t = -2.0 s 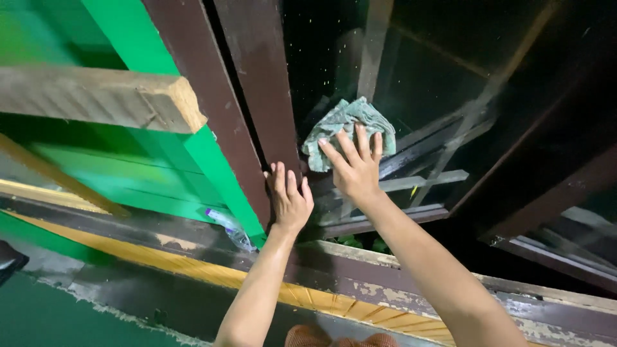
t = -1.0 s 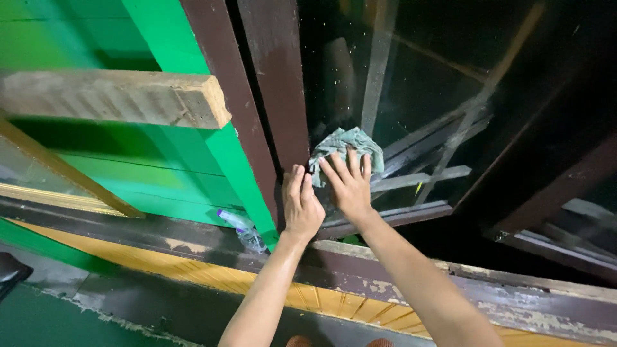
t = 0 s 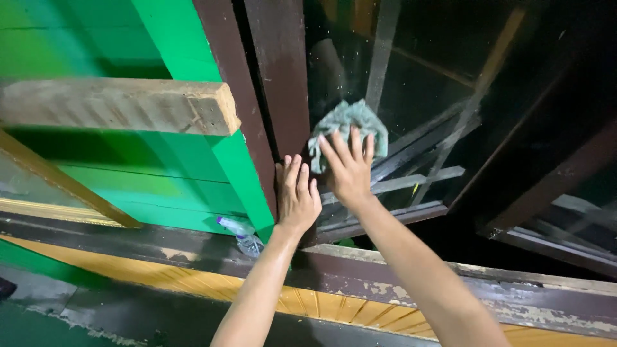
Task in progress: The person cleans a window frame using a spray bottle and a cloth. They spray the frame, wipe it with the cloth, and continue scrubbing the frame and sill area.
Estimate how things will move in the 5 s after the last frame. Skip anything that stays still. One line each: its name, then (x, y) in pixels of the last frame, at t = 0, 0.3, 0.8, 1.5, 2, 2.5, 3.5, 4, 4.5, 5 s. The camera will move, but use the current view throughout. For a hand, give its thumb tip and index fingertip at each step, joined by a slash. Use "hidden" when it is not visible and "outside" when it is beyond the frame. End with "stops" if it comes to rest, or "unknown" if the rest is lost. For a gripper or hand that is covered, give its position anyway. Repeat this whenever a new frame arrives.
pale green cloth: (348, 133) (349, 143) (353, 155) (346, 184) (344, 186) (346, 139) (343, 196) (346, 164) (368, 134) (366, 187)
left hand: (312, 179)/(307, 163) (312, 180)/(308, 162) (304, 180)/(310, 163) (306, 207)/(311, 190) (308, 207)/(306, 192) (308, 205)/(306, 191) (306, 209)/(308, 195) (310, 208)/(308, 193) (321, 199)/(314, 184) (317, 195)/(309, 181)
right hand: (335, 158)/(318, 138) (338, 169)/(320, 150) (345, 178)/(326, 161) (334, 204)/(319, 188) (330, 204)/(316, 189) (328, 163)/(314, 141) (331, 215)/(317, 199) (328, 185)/(315, 167) (352, 157)/(340, 134) (358, 206)/(342, 192)

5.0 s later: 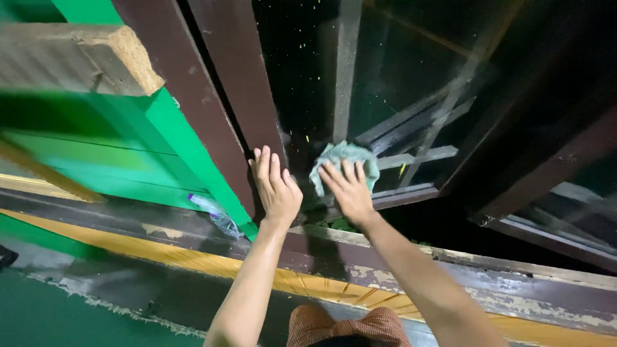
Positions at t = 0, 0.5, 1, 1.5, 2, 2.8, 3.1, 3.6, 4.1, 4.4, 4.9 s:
pale green cloth: (344, 165) (347, 146) (337, 128) (319, 163) (311, 170) (310, 182) (330, 131) (352, 124) (343, 161) (368, 100) (371, 121)
brown-framed glass window sash: (390, 89) (390, 89) (390, 89) (390, 89) (390, 89) (390, 89) (383, 107) (388, 92) (385, 89) stops
left hand: (285, 171)/(274, 155) (291, 161)/(276, 147) (284, 166)/(279, 150) (281, 183)/(279, 168) (283, 199)/(273, 174) (281, 200)/(269, 174) (288, 183)/(278, 166) (292, 158)/(289, 142) (289, 156)/(300, 141) stops
right hand: (335, 185)/(318, 169) (334, 169)/(317, 150) (323, 150)/(307, 132) (316, 179)/(307, 165) (303, 191)/(297, 176) (305, 201)/(301, 190) (331, 152)/(319, 138) (346, 149)/(332, 133) (340, 181)/(326, 167) (362, 128)/(351, 97) (363, 145)/(354, 119)

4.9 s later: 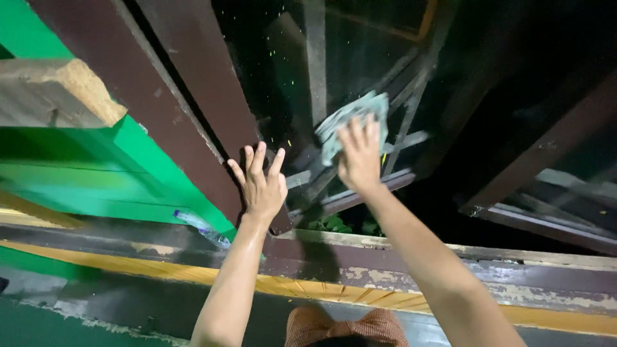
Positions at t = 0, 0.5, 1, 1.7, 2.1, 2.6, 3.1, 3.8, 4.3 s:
pale green cloth: (353, 124) (334, 133) (337, 129) (363, 161) (363, 189) (380, 194) (382, 197) (387, 210) (396, 213)
brown-framed glass window sash: (362, 89) (365, 81) (364, 84) (364, 96) (360, 103) (361, 104) (364, 115) (375, 131) (381, 132)
left hand: (272, 166)/(284, 148) (273, 168)/(287, 150) (272, 169)/(286, 151) (272, 171)/(285, 151) (323, 232)/(326, 201) (334, 240)/(326, 206) (330, 242)/(328, 211) (328, 252)/(329, 221) (327, 260)/(329, 226)
right hand: (346, 149)/(335, 124) (327, 163)/(312, 140) (329, 157)/(319, 133) (361, 183)/(355, 158) (360, 218)/(357, 187) (376, 222)/(376, 191) (381, 223)/(379, 193) (385, 232)/(382, 207) (397, 235)/(392, 211)

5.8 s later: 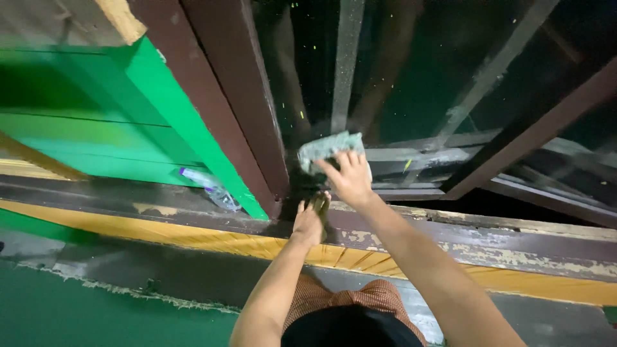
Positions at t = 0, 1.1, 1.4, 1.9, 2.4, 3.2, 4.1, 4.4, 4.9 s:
pale green cloth: (330, 152) (306, 145) (326, 153) (373, 155) (416, 144) (486, 109) (482, 110) (468, 119) (509, 87)
brown-framed glass window sash: (410, 87) (410, 87) (410, 87) (410, 87) (405, 71) (419, 64) (410, 62) (400, 66) (406, 60)
left hand: (321, 230)/(328, 198) (281, 185)/(278, 183) (286, 184)/(283, 182) (309, 181)/(306, 179) (348, 180)/(346, 178) (382, 161)/(381, 157) (416, 136)/(414, 131) (404, 135)/(404, 129) (405, 134)/(403, 128)
right hand: (326, 169)/(320, 162) (300, 161)/(289, 151) (323, 170)/(314, 162) (371, 173)/(363, 157) (413, 162)/(418, 136) (485, 124)/(492, 94) (472, 125)/(489, 98) (462, 138)/(471, 113) (509, 102)/(536, 76)

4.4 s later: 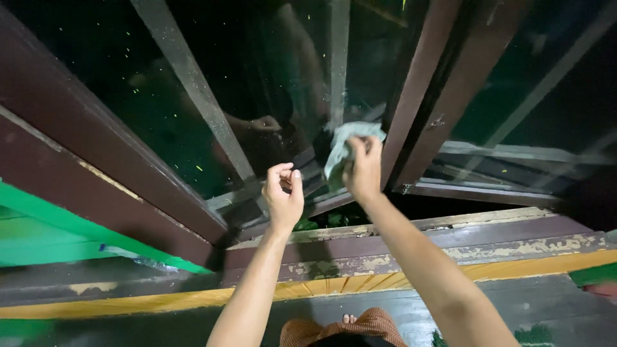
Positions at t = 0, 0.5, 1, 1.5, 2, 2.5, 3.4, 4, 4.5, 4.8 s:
pale green cloth: (351, 145) (368, 113) (388, 102) (395, 113) (405, 107) (417, 114) (473, 77) (455, 104) (457, 104) (462, 106)
brown-framed glass window sash: (275, 111) (275, 107) (271, 101) (270, 102) (266, 95) (272, 92) (285, 102) (292, 106) (288, 99) (299, 104)
left hand: (294, 171)/(292, 166) (294, 170)/(291, 165) (313, 166)/(311, 163) (356, 176)/(355, 169) (387, 149)/(405, 117) (417, 157)/(435, 119) (452, 119)/(482, 108) (453, 127)/(460, 111) (445, 127)/(462, 109) (456, 124)/(464, 108)
right hand: (352, 161)/(350, 140) (374, 125)/(382, 103) (394, 106)/(395, 90) (399, 116)/(403, 100) (403, 122)/(409, 109) (431, 129)/(433, 114) (493, 95)/(454, 83) (535, 83)/(452, 90) (526, 84)/(450, 94) (547, 73)/(458, 91)

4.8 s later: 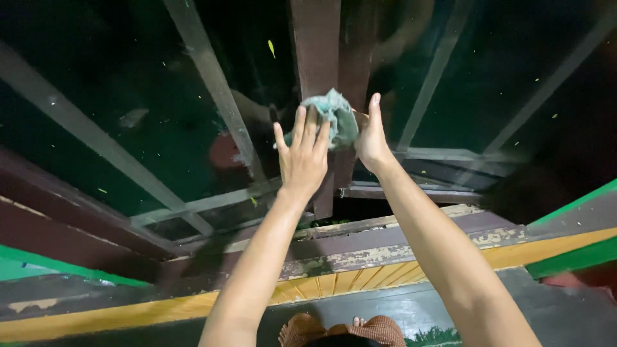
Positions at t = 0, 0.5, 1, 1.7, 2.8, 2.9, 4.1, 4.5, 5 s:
pale green cloth: (328, 120) (324, 162) (325, 153) (328, 159) (330, 151) (331, 144) (327, 177) (335, 154) (324, 165)
brown-framed glass window sash: (164, 125) (173, 127) (162, 127) (172, 133) (175, 138) (174, 134) (186, 144) stops
left hand: (326, 136)/(330, 121) (322, 175)/(326, 166) (323, 168)/(326, 155) (322, 172)/(329, 161) (327, 162)/(332, 151) (327, 156)/(332, 144) (325, 188)/(328, 178) (330, 165)/(337, 155) (317, 175)/(325, 165)
right hand: (374, 90)/(320, 106) (379, 104)/(330, 112) (364, 126)/(327, 134) (354, 138)/(333, 140) (361, 134)/(334, 138) (364, 132)/(334, 136) (367, 138)/(329, 150) (372, 134)/(334, 141) (371, 138)/(329, 154)

